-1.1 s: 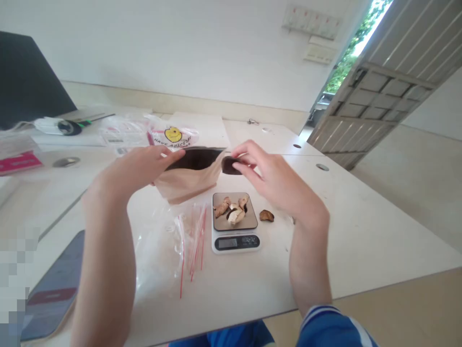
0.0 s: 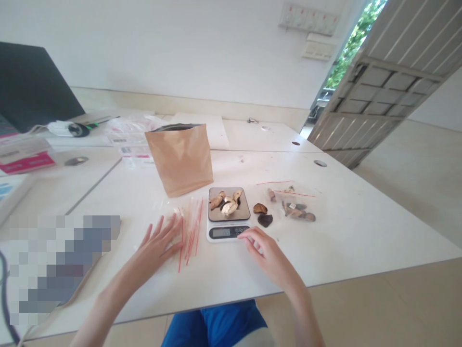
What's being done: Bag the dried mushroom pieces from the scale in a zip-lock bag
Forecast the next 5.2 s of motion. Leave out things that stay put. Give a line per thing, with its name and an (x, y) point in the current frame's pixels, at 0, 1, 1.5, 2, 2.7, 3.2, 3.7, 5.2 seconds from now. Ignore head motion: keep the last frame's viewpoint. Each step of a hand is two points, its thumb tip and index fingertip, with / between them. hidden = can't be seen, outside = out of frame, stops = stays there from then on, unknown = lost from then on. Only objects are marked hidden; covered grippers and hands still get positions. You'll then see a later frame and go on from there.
clear zip-lock bag with red strip: (163, 234) (175, 216) (185, 207) (186, 203) (190, 203) hidden hidden (184, 205)
handful of brown dried mushroom pieces: (223, 200) (223, 200) (223, 200) (226, 196) (231, 185) (205, 190) hidden (188, 204)
pale dried mushroom pieces: (230, 208) (230, 208) (230, 208) (230, 208) (230, 208) (230, 208) (230, 208) (193, 210)
left hand: (177, 242)/(185, 226) (161, 208)/(162, 199) (171, 195)/(176, 198) (168, 194)/(172, 198) (172, 195)/(176, 195) unknown
right hand: (246, 240)/(237, 241) (212, 203)/(221, 201) (243, 186)/(235, 175) (241, 203)/(221, 193) (234, 191)/(229, 190) (209, 191)/(196, 193) (227, 184)/(218, 185) (211, 216)/(213, 205)

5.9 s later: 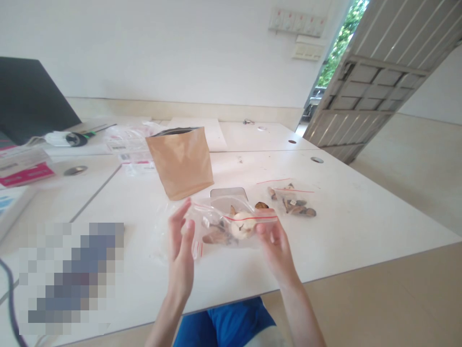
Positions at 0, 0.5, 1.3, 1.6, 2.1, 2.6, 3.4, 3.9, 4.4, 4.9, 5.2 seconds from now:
clear zip-lock bag with red strip: (227, 227) (221, 236) (219, 243) (220, 244) (219, 243) (218, 243) (219, 235) (220, 241) stops
handful of brown dried mushroom pieces: (217, 235) (215, 246) (217, 253) (217, 255) (217, 252) (213, 254) (216, 241) (215, 255) (208, 244) stops
pale dried mushroom pieces: (240, 226) (232, 230) (230, 236) (230, 236) (228, 236) (224, 235) (226, 229) (227, 232) (220, 232) stops
left hand: (190, 220)/(190, 207) (192, 222)/(194, 225) (193, 223)/(196, 227) (190, 219)/(195, 229) (184, 222)/(190, 232) (180, 217)/(184, 230) (187, 228)/(190, 229) (185, 223)/(189, 227) (181, 227)/(184, 224) (181, 227)/(183, 228) (186, 228)/(187, 229)
right hand: (252, 223)/(249, 215) (251, 218)/(244, 220) (245, 223)/(239, 224) (248, 221)/(242, 225) (254, 216)/(243, 223) (253, 215)/(242, 222) (254, 209)/(247, 215) (256, 211)/(248, 220) (251, 214)/(247, 214) (257, 215)/(252, 218) (246, 218)/(247, 215)

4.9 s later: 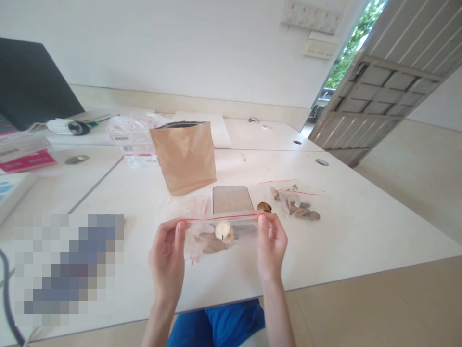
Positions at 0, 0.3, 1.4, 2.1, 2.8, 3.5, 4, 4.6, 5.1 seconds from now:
clear zip-lock bag with red strip: (219, 238) (219, 237) (220, 235) (216, 237) (215, 231) (217, 230) (205, 230) (219, 244) (221, 243)
handful of brown dried mushroom pieces: (212, 243) (211, 242) (209, 242) (207, 242) (205, 238) (210, 244) (191, 243) (209, 253) (211, 250)
pale dried mushroom pieces: (224, 231) (224, 233) (224, 234) (218, 233) (226, 231) (232, 231) (213, 224) (227, 237) (228, 237)
left hand: (183, 224)/(185, 224) (188, 225)/(189, 226) (194, 226)/(195, 224) (189, 221)/(188, 224) (201, 219)/(202, 221) (210, 218)/(211, 222) (170, 211)/(176, 219) (194, 226)/(195, 227) (197, 226)/(195, 226)
right hand: (261, 215)/(256, 219) (250, 218)/(251, 215) (250, 217)/(241, 217) (247, 219)/(244, 220) (241, 216)/(237, 219) (240, 234)/(234, 205) (249, 219)/(247, 208) (247, 217)/(243, 225) (250, 220)/(248, 223)

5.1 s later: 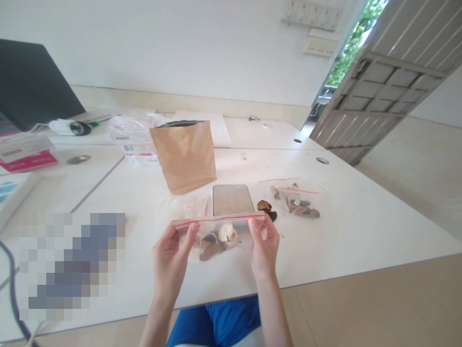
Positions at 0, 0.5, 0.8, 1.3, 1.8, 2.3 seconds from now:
left hand: (196, 224)/(195, 224) (199, 227)/(199, 225) (200, 226)/(201, 223) (206, 228)/(207, 225) (206, 228)/(206, 228) (207, 230)/(208, 230)
right hand: (250, 217)/(247, 221) (246, 222)/(238, 216) (239, 220)/(238, 217) (242, 220)/(239, 217) (233, 223)/(229, 224) (231, 222)/(225, 222)

